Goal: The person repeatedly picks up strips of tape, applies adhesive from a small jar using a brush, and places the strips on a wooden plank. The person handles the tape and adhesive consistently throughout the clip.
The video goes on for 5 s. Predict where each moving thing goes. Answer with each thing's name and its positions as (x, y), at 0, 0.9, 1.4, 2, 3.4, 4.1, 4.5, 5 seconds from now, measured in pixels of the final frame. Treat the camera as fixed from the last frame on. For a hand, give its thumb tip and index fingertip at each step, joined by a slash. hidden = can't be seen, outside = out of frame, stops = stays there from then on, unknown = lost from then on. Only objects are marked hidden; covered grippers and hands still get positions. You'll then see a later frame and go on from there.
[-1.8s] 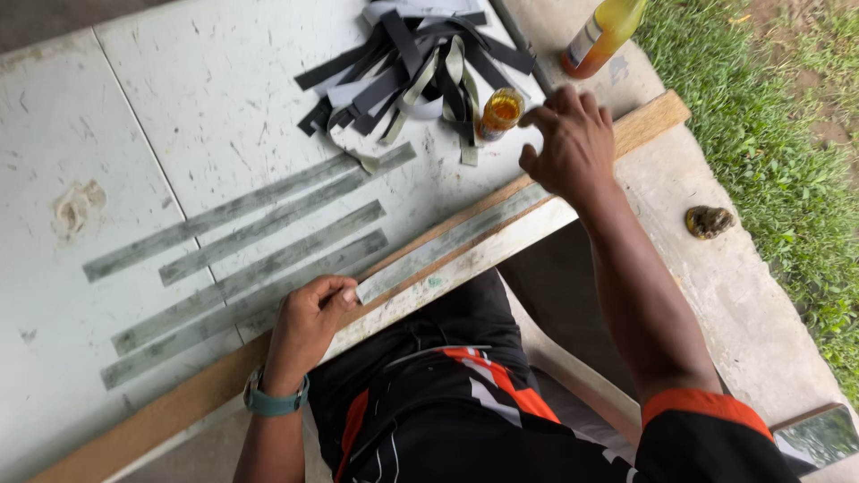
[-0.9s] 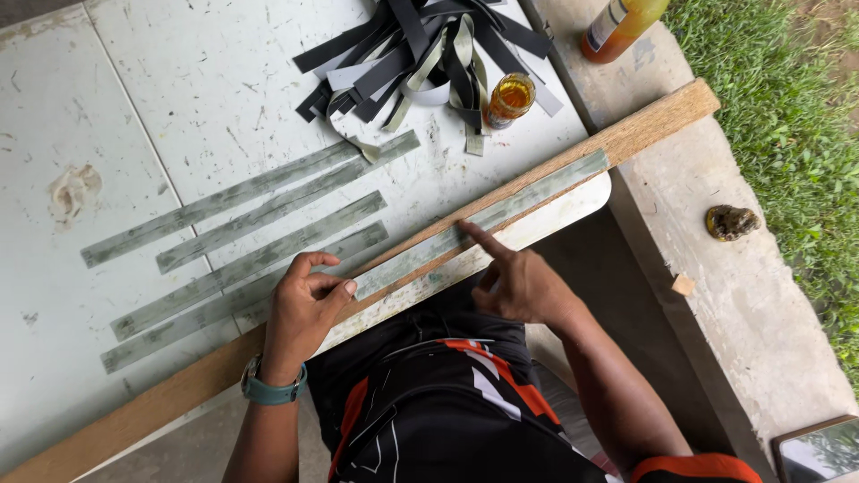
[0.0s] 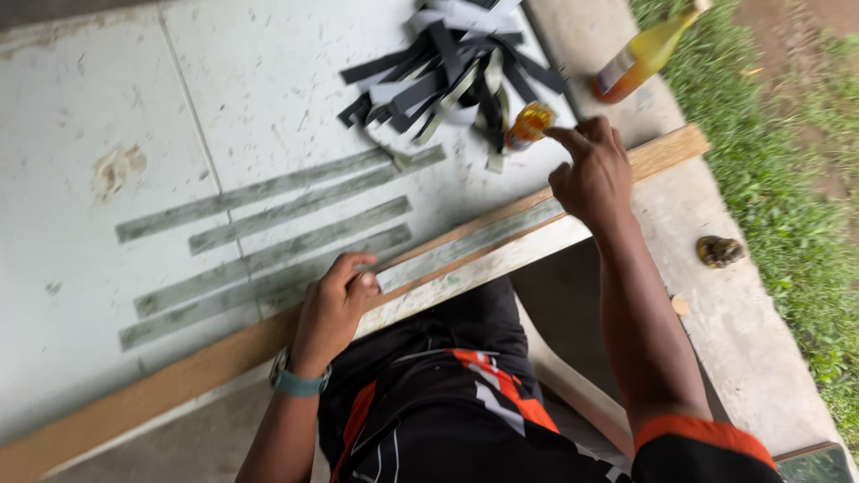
grey-green tape strip: (491, 235) (490, 236) (490, 221) (492, 228) (482, 225) (488, 239) (493, 232) (431, 157)
left hand: (370, 274)/(373, 259) (367, 285)/(353, 261) (362, 273)/(356, 258) (365, 262)/(360, 256) (363, 289)/(359, 278) (364, 296)/(355, 279) (373, 286)/(365, 269) (276, 94)/(275, 87)
right hand: (563, 168)/(544, 134) (618, 216)/(619, 145) (476, 304)/(456, 226) (426, 314)/(387, 265) (534, 137)/(527, 119) (547, 281)/(550, 212) (517, 278)/(507, 223) (488, 242)/(492, 186)

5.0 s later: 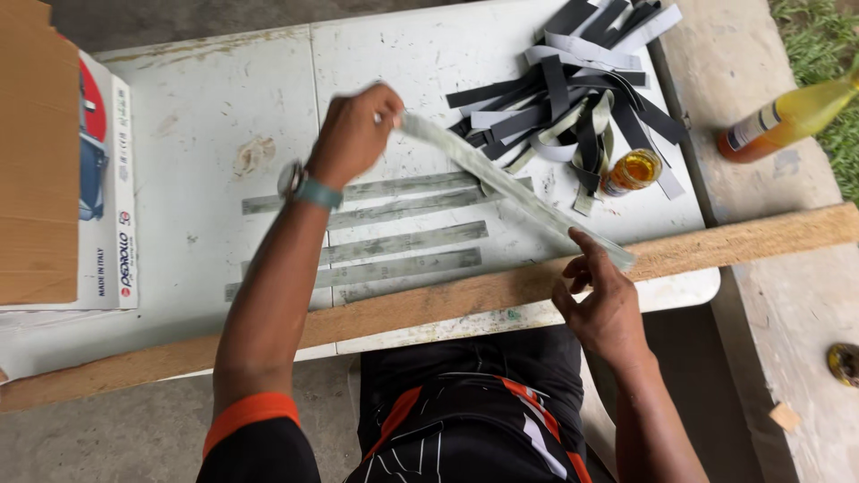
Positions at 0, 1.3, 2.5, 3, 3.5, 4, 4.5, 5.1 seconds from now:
grey-green tape strip: (513, 189) (373, 176) stops
grey-green tape strip: hidden hidden (673, 255) (599, 273) (604, 275) (593, 277) (603, 277) (608, 278)
left hand: (393, 116)/(394, 110) (233, 199)/(205, 182) (591, 275)/(604, 229) (490, 297)/(485, 282) (491, 296)/(482, 283) (485, 300)/(477, 279) (479, 295)/(472, 281) (483, 293)/(477, 282)
right hand: (555, 283)/(571, 228) (475, 132)/(456, 88) (789, 238)/(815, 186) (745, 242)/(795, 213) (747, 260)/(824, 239) (729, 221)/(733, 180) (690, 188)/(653, 169) (746, 330)/(781, 252)

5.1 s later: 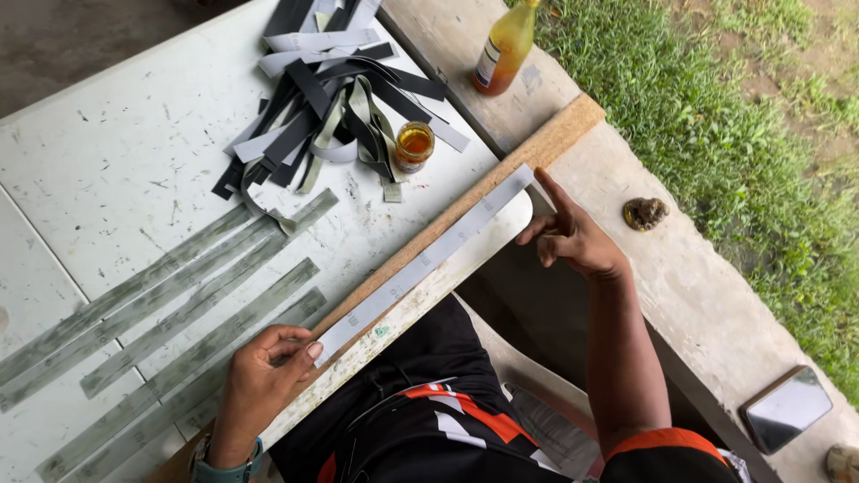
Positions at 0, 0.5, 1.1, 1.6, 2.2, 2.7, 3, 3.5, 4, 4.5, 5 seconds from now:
left hand: (317, 348)/(311, 337) (318, 346)/(308, 336) (319, 339)/(316, 338) (316, 347)/(299, 319) (314, 344)/(290, 314) (322, 337)/(297, 311) (322, 335)/(300, 311) (321, 347)/(302, 326) (317, 350)/(299, 329) stops
right hand: (547, 250)/(541, 171) (516, 270)/(510, 192) (427, 345)/(413, 275) (453, 150)/(419, 137) (468, 189)/(433, 155) (402, 386)/(382, 293) (372, 399)/(337, 325) (536, 234)/(533, 184) (531, 197)/(521, 171) (520, 193)/(499, 166) (439, 146)/(415, 146)

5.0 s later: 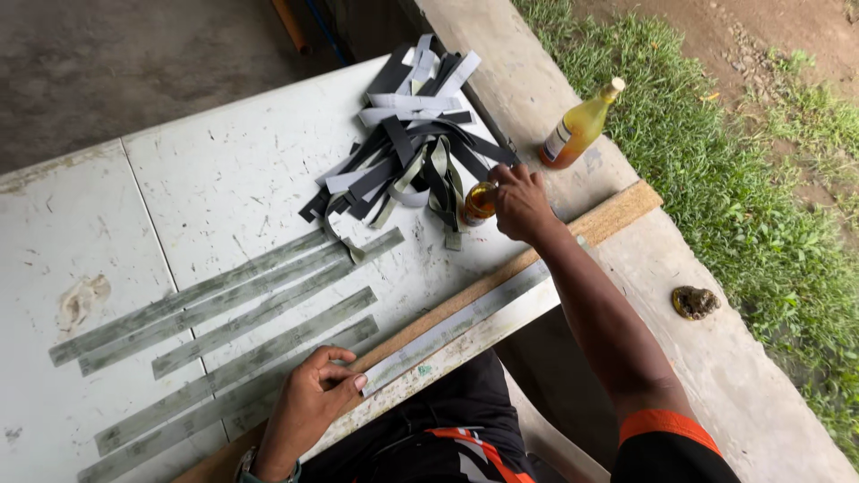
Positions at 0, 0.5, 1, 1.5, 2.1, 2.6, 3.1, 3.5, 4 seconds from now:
grey-green tape strip: (470, 315) (472, 316) (475, 313) (474, 310) (474, 315) (472, 312) (479, 311) (484, 308) (479, 298)
right hand: (510, 206)/(486, 202) (585, 285)/(571, 216) (573, 324)/(560, 257) (540, 314)/(514, 269) (512, 208)/(483, 202) (563, 319)/(547, 235) (502, 380)/(494, 293) (446, 419)/(421, 339) (456, 367)/(439, 337)

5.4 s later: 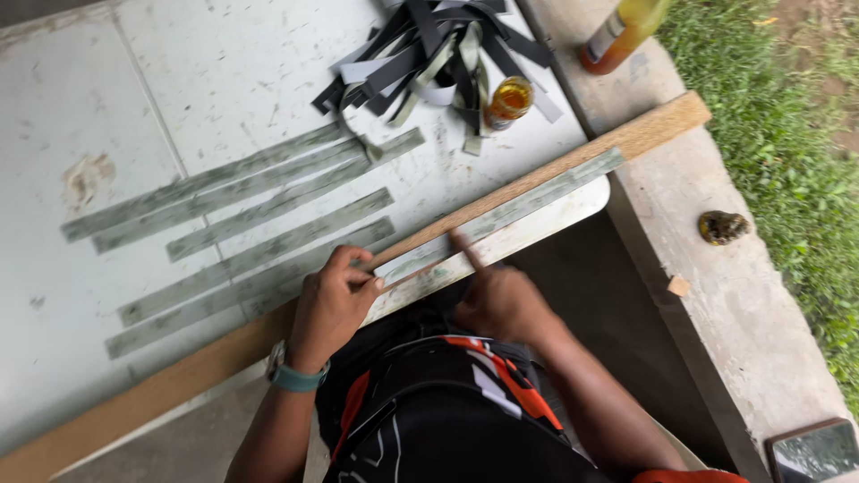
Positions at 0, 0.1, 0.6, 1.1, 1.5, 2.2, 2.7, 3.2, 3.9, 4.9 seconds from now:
grey-green tape strip: (499, 217) (501, 216) (509, 209) (502, 208) (490, 219) (480, 222) (494, 220) (491, 219) (490, 231) (203, 110)
left hand: (379, 279)/(365, 258) (383, 277)/(369, 256) (347, 262)/(335, 241) (383, 273)/(372, 260) (382, 284)/(374, 272) (367, 290)/(355, 271) (374, 288)/(361, 272) (372, 288)/(356, 260) (378, 286)/(367, 264) (33, 165)/(42, 159)
right hand: (470, 307)/(463, 225) (454, 315)/(439, 236) (432, 313)/(398, 253) (448, 290)/(415, 252) (533, 122)/(532, 100) (592, 207)/(609, 141) (466, 303)/(455, 232) (501, 278)/(492, 226) (578, 217)/(590, 165) (367, 65)/(312, 21)

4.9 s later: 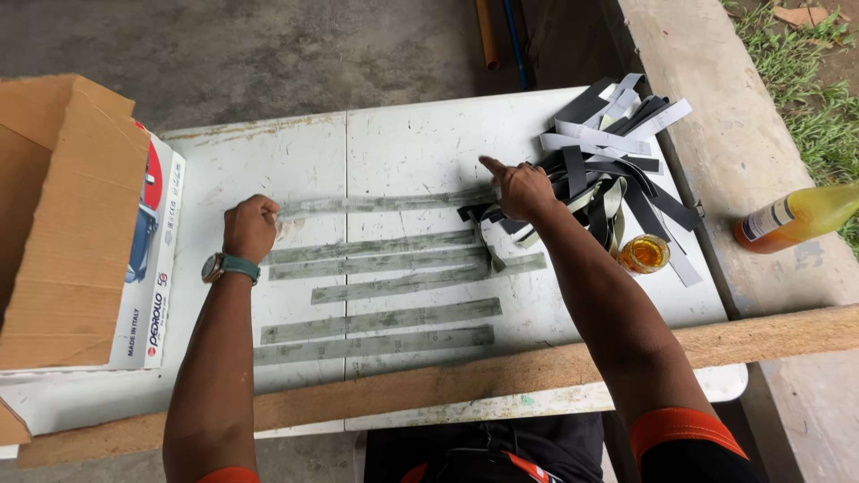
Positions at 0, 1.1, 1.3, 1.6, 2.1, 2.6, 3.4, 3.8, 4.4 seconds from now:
grey-green tape strip: (384, 203) (405, 223) stops
light grey tape strip: hidden (758, 322) (631, 350) (598, 350) (576, 359) (584, 366) (583, 366) (590, 366) (592, 368)
left hand: (268, 213)/(275, 210) (629, 342)/(657, 287) (524, 367)/(523, 346) (485, 369)/(479, 349) (464, 368)/(461, 353) (469, 371)/(466, 359) (465, 380)/(462, 375) (463, 373)/(458, 367) (468, 373)/(462, 342)
right hand: (515, 193)/(482, 155) outside (780, 335)/(824, 320) (720, 331)/(759, 310) (675, 268)/(642, 249) (722, 312)/(695, 279) (669, 435)/(699, 355) (590, 462)/(595, 375) (687, 302)/(667, 264)

